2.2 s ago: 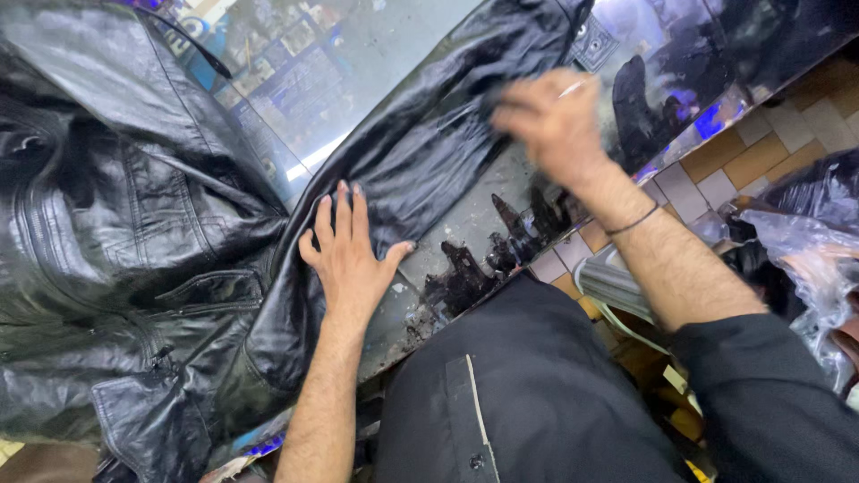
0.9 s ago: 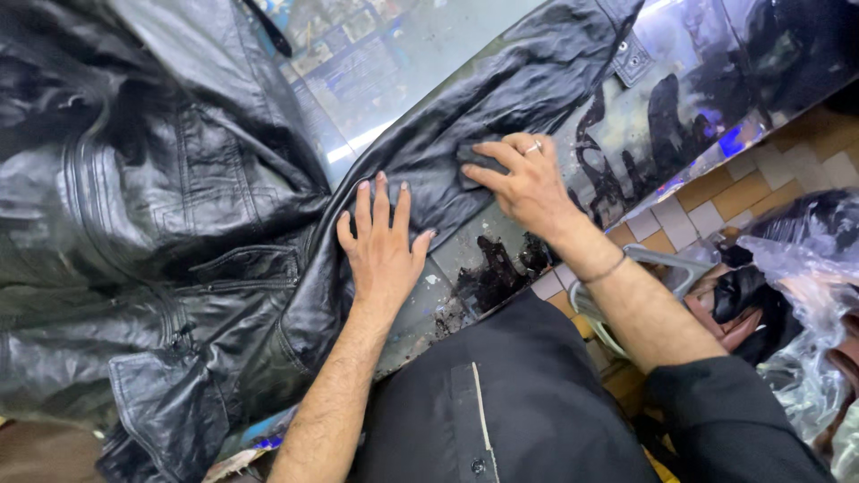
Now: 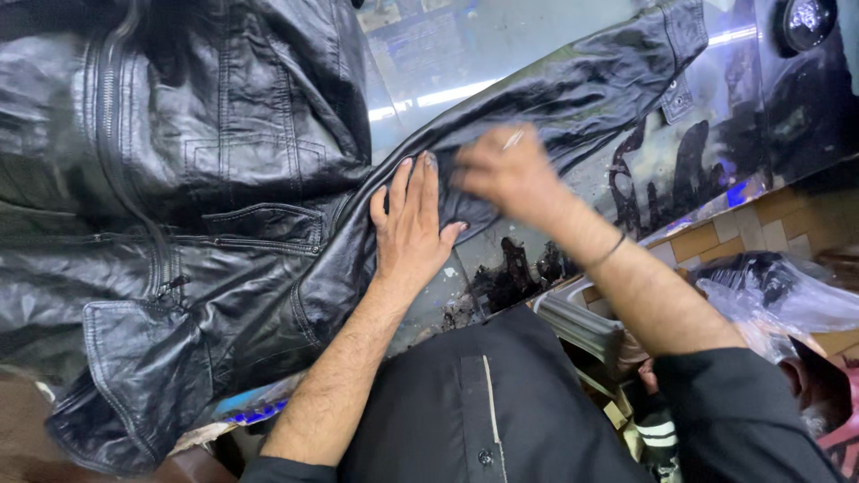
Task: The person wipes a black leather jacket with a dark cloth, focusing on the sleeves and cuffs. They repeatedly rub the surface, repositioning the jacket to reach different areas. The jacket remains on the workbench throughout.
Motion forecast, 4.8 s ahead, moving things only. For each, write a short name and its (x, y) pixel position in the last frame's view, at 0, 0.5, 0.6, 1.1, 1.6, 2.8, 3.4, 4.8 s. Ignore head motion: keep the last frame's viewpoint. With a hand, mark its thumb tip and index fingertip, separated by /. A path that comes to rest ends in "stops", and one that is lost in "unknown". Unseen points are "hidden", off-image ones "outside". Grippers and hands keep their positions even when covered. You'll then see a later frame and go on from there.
dark wiping cloth: (464, 169) (527, 120) (571, 83) (484, 148) (599, 163) (500, 186) (498, 191) (625, 151)
left hand: (466, 226)/(429, 159) (468, 226)/(432, 162) (467, 229)/(434, 163) (459, 234)/(427, 166) (469, 271)/(465, 219) (458, 260)/(459, 223) (463, 265)/(467, 229) (459, 251)/(468, 217)
right hand: (483, 177)/(459, 172) (543, 126)/(527, 126) (560, 118)/(540, 115) (497, 151)/(476, 144) (603, 174)/(620, 152) (516, 197)/(501, 191) (522, 189)/(507, 172) (606, 171)/(615, 142)

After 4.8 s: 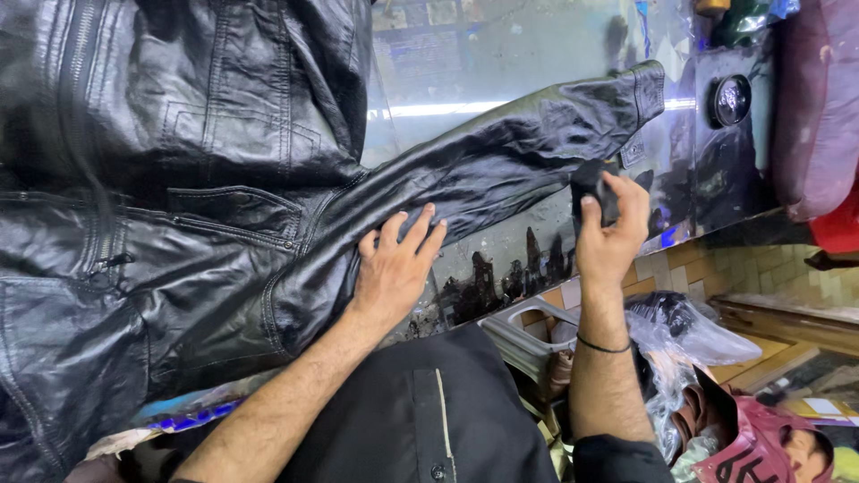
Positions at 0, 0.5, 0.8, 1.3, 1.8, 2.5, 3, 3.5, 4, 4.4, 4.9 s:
dark wiping cloth: (593, 190) (445, 245) (506, 215) (469, 223) (521, 175) (518, 147) (496, 212) (518, 217) (556, 195) (507, 251) (618, 215)
left hand: (426, 257)/(441, 225) (434, 266)/(436, 207) (441, 260)/(436, 205) (442, 258)/(436, 201) (444, 258)/(438, 201) (451, 258)/(424, 193) (451, 257)/(429, 196) (456, 257)/(437, 197) (469, 262)/(453, 206) (477, 269)/(471, 211) (481, 280)/(472, 225)
right hand: (573, 205)/(587, 182) (473, 249)/(462, 230) (511, 231)/(505, 207) (501, 229)/(488, 216) (522, 195)/(503, 187) (511, 175)/(493, 168) (524, 216)/(513, 199) (534, 233)/(508, 228) (577, 212)/(549, 206) (528, 267)/(507, 259) (622, 232)/(614, 219)

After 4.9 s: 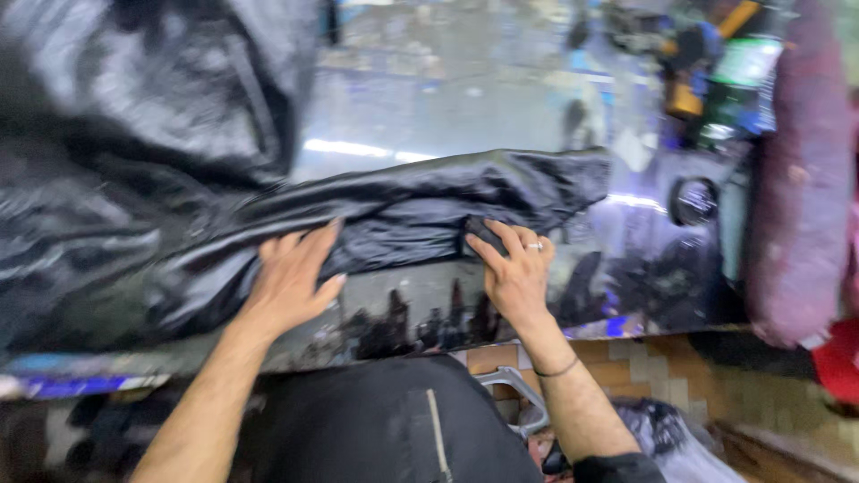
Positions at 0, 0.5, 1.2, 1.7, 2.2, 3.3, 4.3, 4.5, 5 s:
black leather jacket: (181, 134) (181, 134) (181, 134) (134, 71) (120, 73) (36, 45) (45, 46) (53, 50) (24, 31)
dark wiping cloth: (483, 235) (707, 308) (651, 249) (463, 253) (430, 189) (176, 107) (164, 166) (249, 152) (200, 77)
left hand: (339, 282)/(332, 223) (312, 325)/(295, 300) (272, 319)/(254, 303) (39, 253)/outside outside outside outside outside outside
right hand: (490, 254)/(475, 237) (702, 308)/(711, 299) (645, 260)/(648, 249) (471, 267)/(477, 250) (433, 211)/(452, 187) (197, 129)/(183, 119) (191, 190)/(167, 172) (251, 179)/(238, 155) (186, 95)/(171, 83)

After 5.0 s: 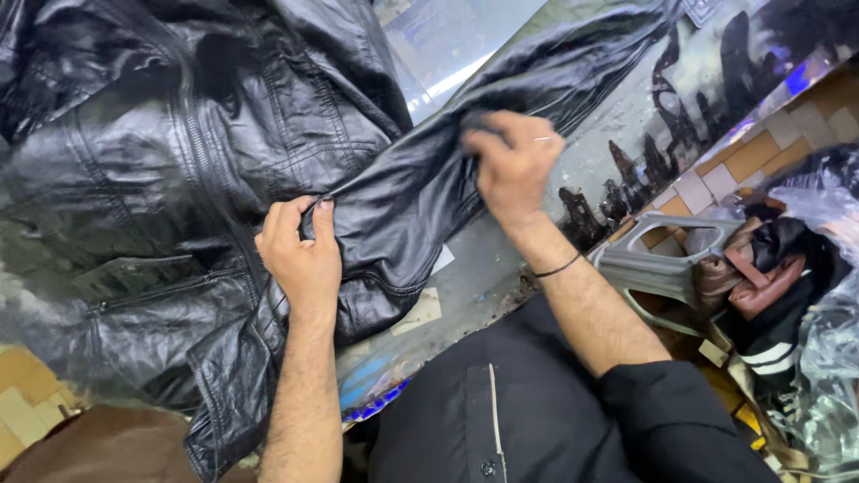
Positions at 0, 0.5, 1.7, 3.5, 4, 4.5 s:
black leather jacket: (309, 150) (302, 158) (314, 162) hidden (336, 145) (299, 144)
dark wiping cloth: (478, 131) (410, 187) (460, 221) outside outside (738, 87)
left hand: (327, 202)/(315, 205) (321, 205)/(313, 211) (307, 226)/(315, 212) unknown
right hand: (474, 152)/(463, 149) (447, 193)/(426, 192) (483, 223)/(470, 218) outside unknown

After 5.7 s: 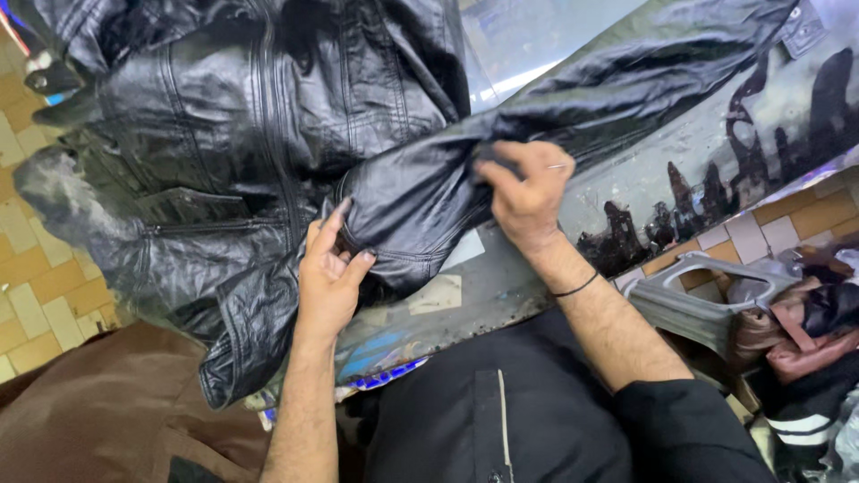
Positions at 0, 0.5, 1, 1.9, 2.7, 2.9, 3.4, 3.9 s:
black leather jacket: (369, 127) (369, 125) (363, 122) (352, 121) (362, 122) (362, 122) (351, 120) (354, 134)
dark wiping cloth: (493, 161) (421, 180) (530, 159) (410, 190) (362, 227) (381, 164) (400, 219) (374, 258)
left hand: (372, 259)/(350, 202) (371, 254)/(346, 202) (364, 252)/(350, 207) (356, 249)/(341, 208) (355, 252)/(332, 206) (355, 253)/(324, 205) (349, 255)/(312, 210) (348, 261)/(308, 218)
right hand: (473, 189)/(464, 185) (450, 174)/(436, 170) (502, 195)/(486, 185) (428, 193)/(418, 191) (381, 216)/(365, 215) (383, 210)/(365, 211) (433, 241)/(405, 244) (407, 257)/(374, 251)

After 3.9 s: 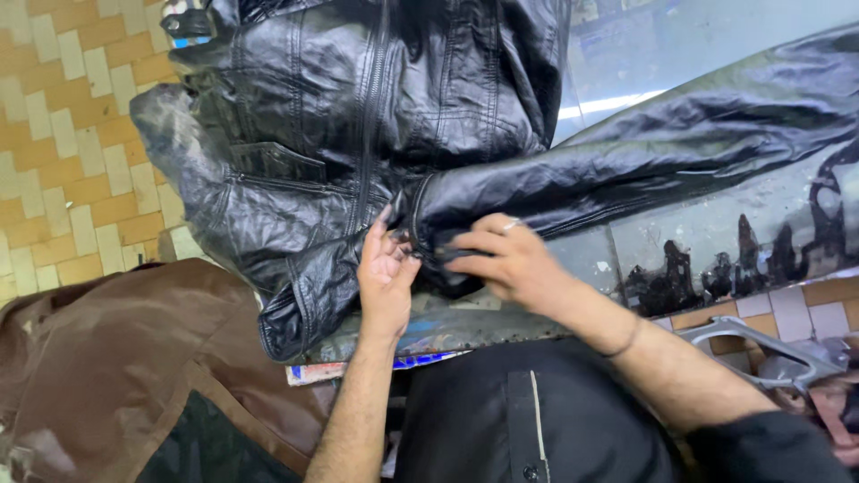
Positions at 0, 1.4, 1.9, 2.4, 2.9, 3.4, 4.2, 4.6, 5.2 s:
black leather jacket: (456, 134) (453, 126) (452, 132) (457, 110) (450, 104) (458, 112) (465, 121) (461, 127) (478, 113)
dark wiping cloth: (454, 258) (489, 195) (506, 163) (548, 221) (544, 211) (619, 173) (535, 234) (604, 211) (797, 187)
left hand: (421, 254)/(390, 205) (421, 257)/(393, 221) (417, 256)/(397, 224) (444, 261)/(431, 221) (435, 268)/(422, 222) (435, 273)/(420, 225) (443, 279)/(420, 233) (448, 282)/(425, 239) (452, 274)/(431, 229)
right hand: (484, 263)/(457, 251) (514, 207)/(498, 203) (511, 195)/(491, 184) (557, 238)/(559, 213) (531, 239)/(519, 218) (587, 198)/(581, 179) (553, 238)/(545, 227) (615, 227)/(612, 208) (802, 210)/(815, 187)

